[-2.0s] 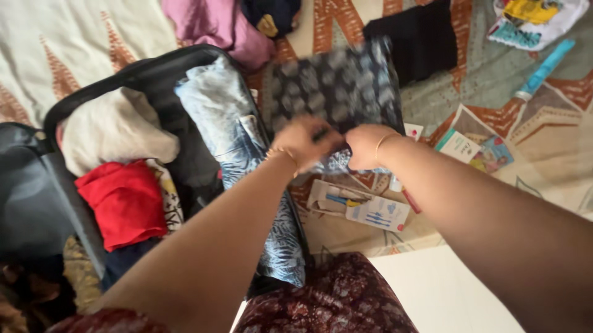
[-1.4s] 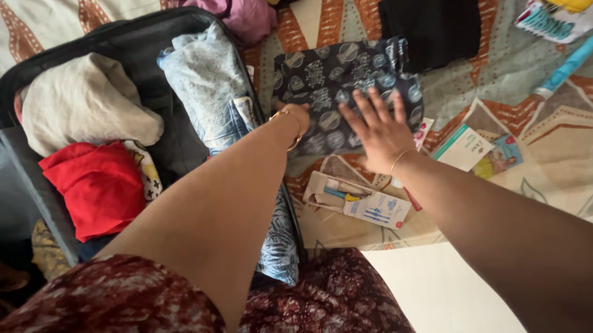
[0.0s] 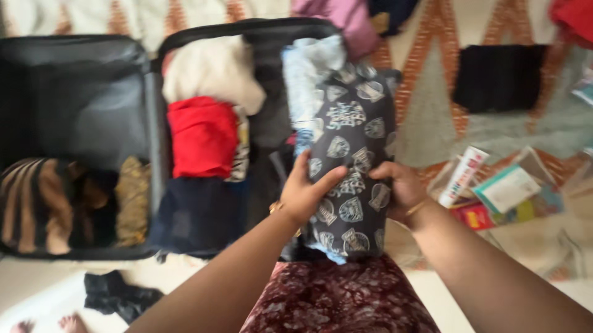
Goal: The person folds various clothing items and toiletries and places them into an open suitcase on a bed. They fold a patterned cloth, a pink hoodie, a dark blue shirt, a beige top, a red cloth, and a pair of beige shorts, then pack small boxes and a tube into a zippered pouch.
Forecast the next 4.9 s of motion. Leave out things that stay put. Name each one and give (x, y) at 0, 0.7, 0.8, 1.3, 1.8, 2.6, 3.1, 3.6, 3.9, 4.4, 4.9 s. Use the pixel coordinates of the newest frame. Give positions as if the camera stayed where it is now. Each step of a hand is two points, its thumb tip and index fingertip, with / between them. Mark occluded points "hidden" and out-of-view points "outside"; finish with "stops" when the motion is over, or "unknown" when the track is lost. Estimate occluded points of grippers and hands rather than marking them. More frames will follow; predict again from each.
dark grey cloth with white crest pattern: (352, 162) (271, 165) (270, 171) (276, 167) (267, 182) (249, 159) stops
folded black garment: (498, 78) (498, 78) (498, 78) (498, 78) (498, 78) (498, 78) (509, 74) (400, 76) (235, 134) (163, 153) (183, 145)
left hand: (339, 171)/(317, 150) (273, 225)/(251, 183) (278, 240)/(268, 193) (272, 236)/(272, 190) (264, 234)/(267, 152) (391, 180)/(398, 144) (424, 145)/(424, 119) (345, 107)/(338, 106) (182, 176)/(196, 170) (214, 223)/(163, 187) (239, 211)/(186, 157)
right hand: (375, 171)/(352, 168) (277, 217)/(277, 174) (280, 236)/(269, 189) (287, 222)/(280, 184) (275, 242)/(265, 167) (424, 155)/(424, 142) (496, 82)/(478, 91) (394, 105)/(390, 102) (257, 155)/(247, 141) (189, 177)/(166, 125) (201, 169)/(178, 140)

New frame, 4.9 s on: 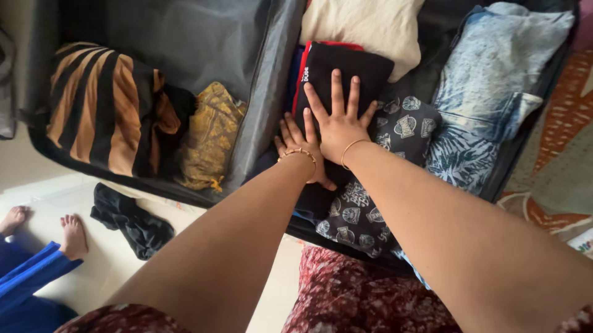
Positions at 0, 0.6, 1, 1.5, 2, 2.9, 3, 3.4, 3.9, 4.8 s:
folded black garment: (341, 93) (352, 100) (461, 143) stops
pink drawstring pants: (584, 23) (584, 23) (584, 23) (578, 32) outside hidden hidden hidden hidden hidden
left hand: (334, 189)/(301, 109) (332, 195)/(311, 120) (511, 156)/(534, 126) (562, 75)/(568, 53) outside outside outside unknown
right hand: (314, 128)/(306, 87) (367, 126)/(370, 88) (574, 142)/(580, 130) outside outside unknown

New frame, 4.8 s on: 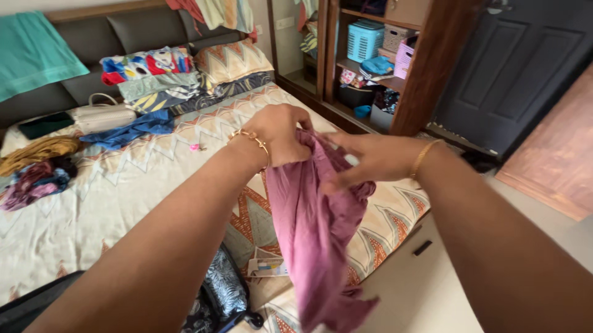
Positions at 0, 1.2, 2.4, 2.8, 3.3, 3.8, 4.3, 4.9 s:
pink drawstring pants: (317, 222) (363, 165) (259, 225) (242, 164) (253, 153) (276, 184) (305, 171) (292, 133)
left hand: (306, 149)/(306, 130) (277, 189)/(275, 192) (215, 138)/(223, 141) (225, 54)/(233, 55) (244, 27)/(247, 29) (232, 42)/(226, 44) (231, 99)/(232, 80) (245, 58)/(247, 35)
right hand: (325, 187)/(321, 132) (433, 34)/(412, 37) (338, 181)/(331, 174) (296, 186)/(293, 192) (286, 171)/(285, 178) (375, 131)/(339, 153) (372, 73)/(369, 82) (378, 78)/(381, 46)

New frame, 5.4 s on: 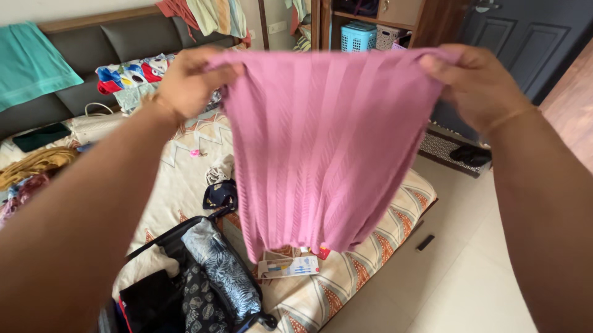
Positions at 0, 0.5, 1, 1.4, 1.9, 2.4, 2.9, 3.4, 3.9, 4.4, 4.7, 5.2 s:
pink drawstring pants: (320, 148) (309, 168) (321, 148) (337, 165) (363, 237) (291, 233) (276, 230) (226, 262) outside outside outside outside
left hand: (242, 77)/(243, 71) (295, 69)/(285, 69) (302, 74)/(307, 47) (327, 231)/(318, 190) (328, 281)/(341, 269) (261, 195)/(290, 191) (177, 177)/(218, 174) (138, 289)/(190, 263) outside outside outside outside
right hand: (425, 57)/(412, 58) (341, 68)/(336, 83) (306, 81)/(309, 28) (302, 61)/(337, 35) (343, 135)/(346, 105) (300, 242)/(264, 166) (262, 201)/(249, 197) (195, 202)/(190, 192) outside/(80, 315) outside outside outside

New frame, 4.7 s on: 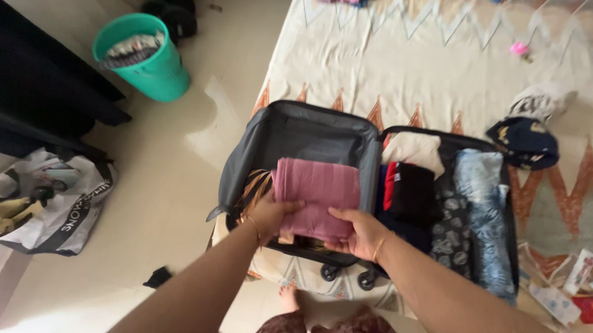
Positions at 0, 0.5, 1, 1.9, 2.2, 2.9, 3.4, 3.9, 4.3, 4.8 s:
pink drawstring pants: (317, 197) (279, 158) (270, 166) (303, 157) stops
navy printed children's pants: (524, 142) (524, 142) (524, 142) (524, 142) (524, 142) (524, 142) (513, 146) (592, 194) outside outside
left hand: (301, 205)/(296, 190) (252, 163)/(247, 151) (247, 180)/(239, 167) (436, 222)/(436, 214) (520, 218)/(516, 210) (529, 186)/(531, 185) (525, 167)/(513, 164) (553, 233)/(560, 234) outside outside
right hand: (333, 210)/(326, 217) (284, 167)/(285, 168) (297, 192)/(307, 187) (475, 230)/(473, 220) (579, 221)/(576, 214) (586, 186)/(588, 183) (557, 176)/(557, 174) outside/(571, 175) outside outside

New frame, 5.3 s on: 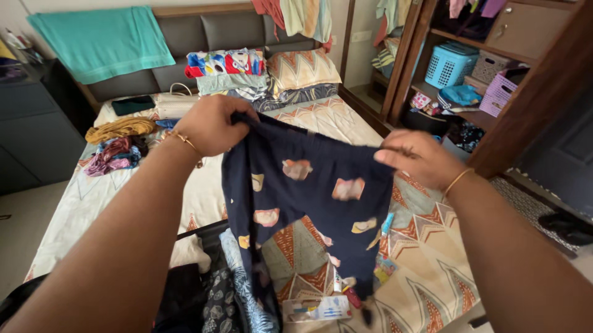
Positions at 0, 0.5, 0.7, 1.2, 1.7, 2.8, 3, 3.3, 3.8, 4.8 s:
navy printed children's pants: (310, 194) (323, 190) (310, 190) (323, 185) (313, 180) (331, 169) (322, 166) (336, 154) (346, 240) (289, 207)
left hand: (244, 130)/(254, 121) (239, 125)/(258, 126) (232, 114)/(248, 117) (253, 133)/(256, 112) (277, 94)/(264, 87) (292, 158)/(293, 159) (288, 168)/(265, 155) (306, 220)/(310, 200) (324, 242)/(340, 239) (266, 153)/(263, 166)
right hand: (378, 158)/(381, 163) (379, 144)/(403, 138) (373, 151)/(389, 142) (382, 133)/(386, 110) (357, 95)/(353, 93) (310, 87)/(321, 79) (309, 83)/(319, 76) (318, 76)/(316, 66) (352, 99)/(361, 108) (314, 155)/(306, 153)

